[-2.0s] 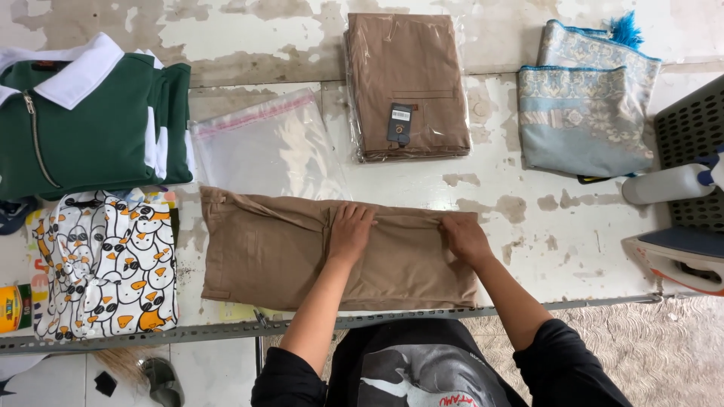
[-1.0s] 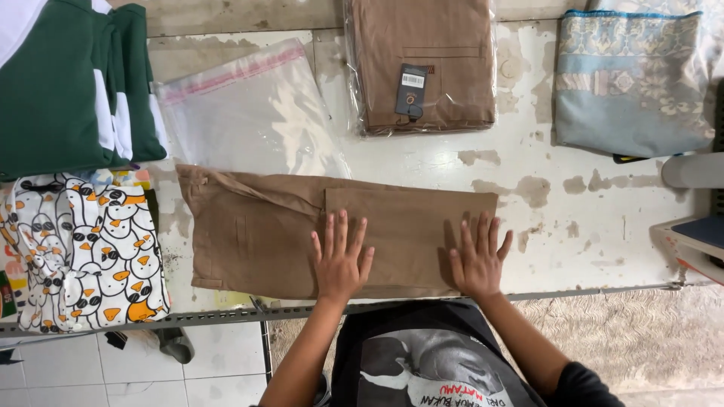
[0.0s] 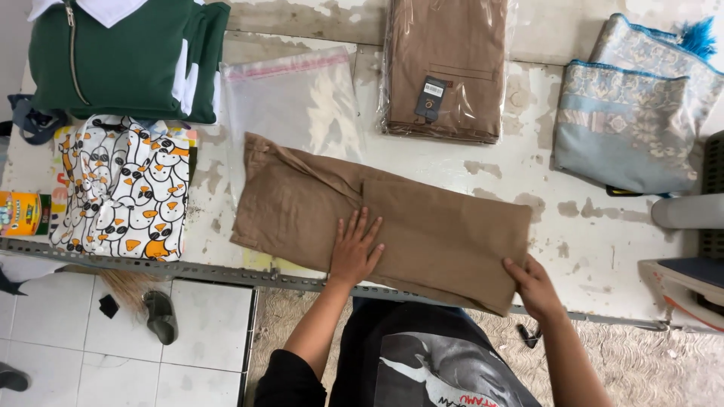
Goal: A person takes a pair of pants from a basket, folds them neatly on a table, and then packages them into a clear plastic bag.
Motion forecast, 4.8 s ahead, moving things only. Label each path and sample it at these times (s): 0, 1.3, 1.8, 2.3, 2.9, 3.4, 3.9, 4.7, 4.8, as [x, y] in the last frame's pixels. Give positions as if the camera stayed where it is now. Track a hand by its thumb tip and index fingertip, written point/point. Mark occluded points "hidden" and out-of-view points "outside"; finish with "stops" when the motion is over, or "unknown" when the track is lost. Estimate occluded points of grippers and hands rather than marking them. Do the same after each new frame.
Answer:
brown pants: [382, 226] [483, 246] [499, 247] [479, 243] [476, 244] [479, 244] [509, 244] [492, 250] [489, 249]
yellow notebook: [260, 261] [383, 275] [323, 233] [265, 195] stops
black pen: hidden [370, 267] [322, 257] [276, 224] [270, 236] stops
left hand: [382, 244]/[381, 217] [364, 283]/[360, 261] [298, 271]/[303, 261] [260, 249]/[251, 223] [364, 256]/[363, 245] [357, 247]/[342, 235] [423, 260]/[440, 237] [419, 247]/[396, 234] [391, 238]/[380, 234]
right hand: [503, 258]/[502, 247] [421, 268]/[412, 253] [458, 255]/[453, 241] [416, 281]/[414, 262] [371, 267]/[367, 241] [462, 232]/[458, 221] [471, 235]/[478, 230] [401, 254]/[396, 244] [405, 246]/[399, 238]

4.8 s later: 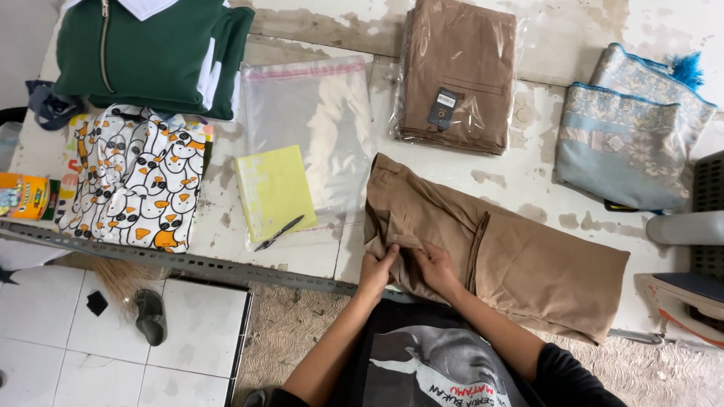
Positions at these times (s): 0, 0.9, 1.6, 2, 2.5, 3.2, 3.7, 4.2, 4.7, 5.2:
brown pants: [496, 254] [487, 247] [489, 246] [489, 243] [489, 247] [490, 243] [489, 242] [491, 247] stops
left hand: [401, 239]/[388, 236] [407, 211]/[401, 203] [405, 209]/[410, 211] [413, 205]/[397, 200] [392, 206]/[400, 202] [404, 201]/[405, 199] [404, 212]/[398, 203] [404, 213]/[394, 191] [385, 208]/[377, 207] [376, 163]/[394, 169]
right hand: [413, 248]/[408, 240] [412, 221]/[416, 204] [430, 203]/[441, 195] [409, 214]/[412, 208] [426, 195]/[425, 195] [430, 204]/[428, 209] [421, 199]/[423, 184] [472, 223]/[473, 204] [487, 224]/[521, 203] [433, 278]/[421, 239]

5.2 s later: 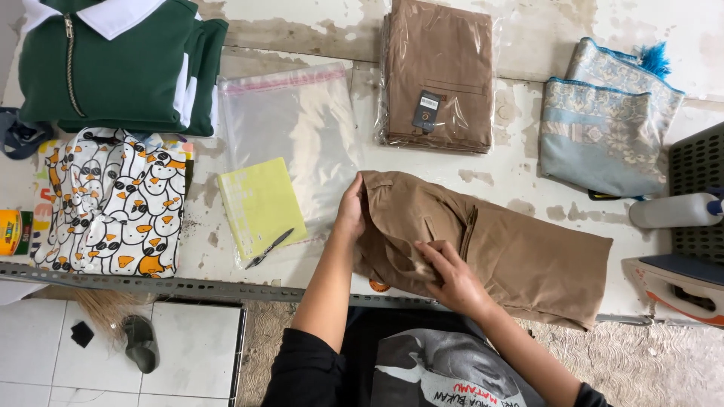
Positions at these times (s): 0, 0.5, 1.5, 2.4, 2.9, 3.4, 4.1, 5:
brown pants: [481, 249] [474, 246] [470, 244] [463, 243] [472, 248] [471, 246] [466, 251] [452, 239]
left hand: [364, 171]/[382, 176] [367, 185]/[342, 152] [330, 264]/[330, 250] [367, 247]/[366, 234] [368, 191]/[370, 197] [370, 224]/[368, 198] [402, 218]/[392, 192] [475, 231]/[479, 207]
right hand: [431, 283]/[416, 245] [378, 300]/[350, 294] [365, 263]/[353, 241] [424, 251]/[423, 225] [430, 232]/[430, 206] [470, 230]/[465, 208] [577, 276]/[582, 275] [533, 261]/[540, 225]

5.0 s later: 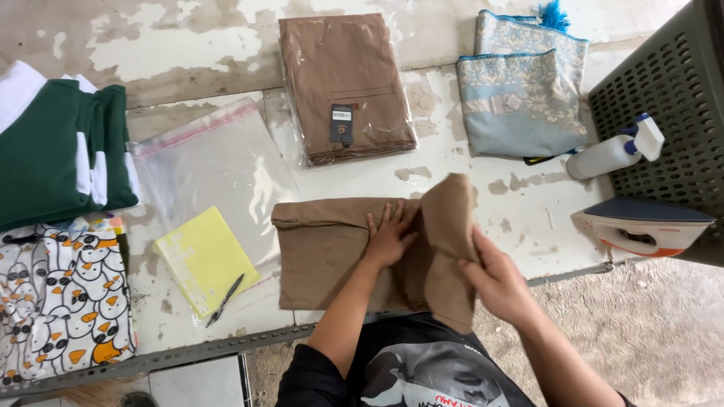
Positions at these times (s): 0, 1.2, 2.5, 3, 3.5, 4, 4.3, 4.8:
brown pants: [390, 251] [341, 262] [350, 257] [356, 263] [359, 265] [362, 273] [382, 256] [387, 259]
left hand: [418, 234]/[417, 208] [305, 227]/[297, 223] [321, 252]/[313, 227] [313, 219]/[309, 214] [311, 217]/[311, 215] [330, 276]/[316, 242] [317, 285]/[342, 282] [353, 303]/[345, 289]
right hand: [453, 263]/[457, 223] [380, 211]/[383, 211] [377, 282]/[394, 248] [389, 212]/[403, 222] [406, 199]/[408, 191] [407, 261]/[411, 226] [460, 262]/[445, 261] [453, 280]/[455, 259]

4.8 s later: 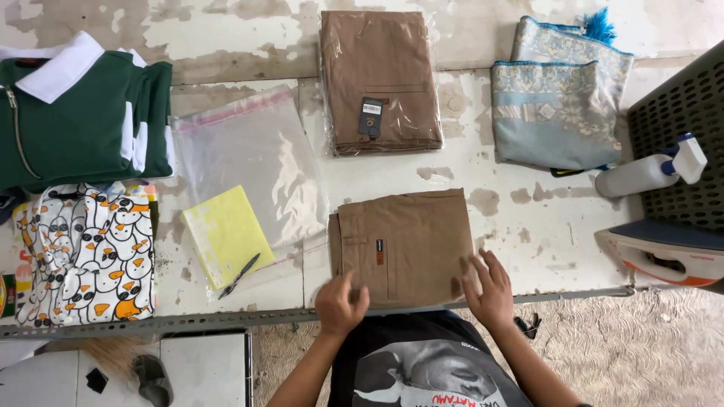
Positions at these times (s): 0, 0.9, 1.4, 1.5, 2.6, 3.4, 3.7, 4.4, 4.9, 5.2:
left hand: [363, 287]/[357, 273] [344, 263]/[330, 230] [352, 211]/[343, 222] [351, 213]/[342, 224] [344, 281]/[356, 291] [344, 281]/[349, 287] [337, 282]/[344, 283] [392, 272]/[374, 244] [355, 276]/[333, 256] [353, 250]/[354, 263]
right hand: [466, 278]/[470, 257] [438, 224]/[443, 201] [419, 197]/[421, 190] [415, 195]/[424, 187] [478, 247]/[482, 237] [472, 255]/[471, 256] [517, 262]/[504, 266] [426, 268]/[427, 237] [449, 235]/[468, 222] [446, 242]/[457, 227]

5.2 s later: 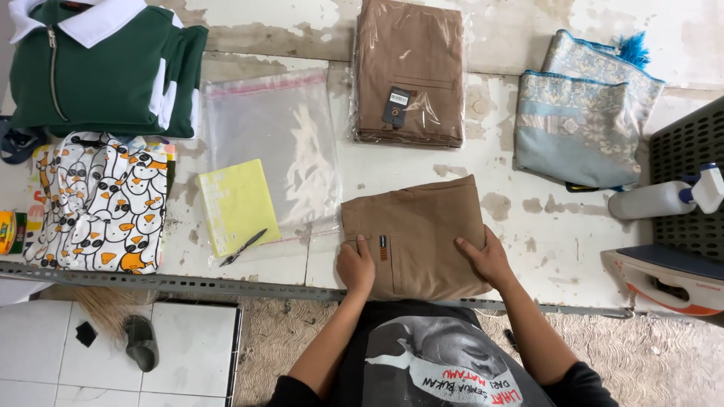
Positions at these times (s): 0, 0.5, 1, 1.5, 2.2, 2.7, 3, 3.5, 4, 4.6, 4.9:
brown pants: [414, 241] [439, 253] [444, 255] [443, 251] [443, 255] [456, 241] [447, 240] stops
left hand: [360, 236]/[358, 249] [378, 245]/[373, 248] [406, 226]/[387, 204] [446, 280]/[439, 252] [392, 264]/[364, 268] [399, 240]/[389, 253] [322, 242]/[320, 233] [301, 236]/[303, 236] [290, 221]/[292, 224] [286, 213]/[287, 215] [291, 213]/[289, 215]
right hand: [454, 240]/[466, 227] [493, 249]/[510, 238] [465, 211]/[468, 190] [466, 284]/[471, 249] [497, 252]/[497, 259] [502, 248]/[518, 248] [481, 250]/[493, 239] [335, 270]/[336, 265] [307, 250]/[304, 222] [310, 240]/[310, 244] [311, 241]/[312, 239]

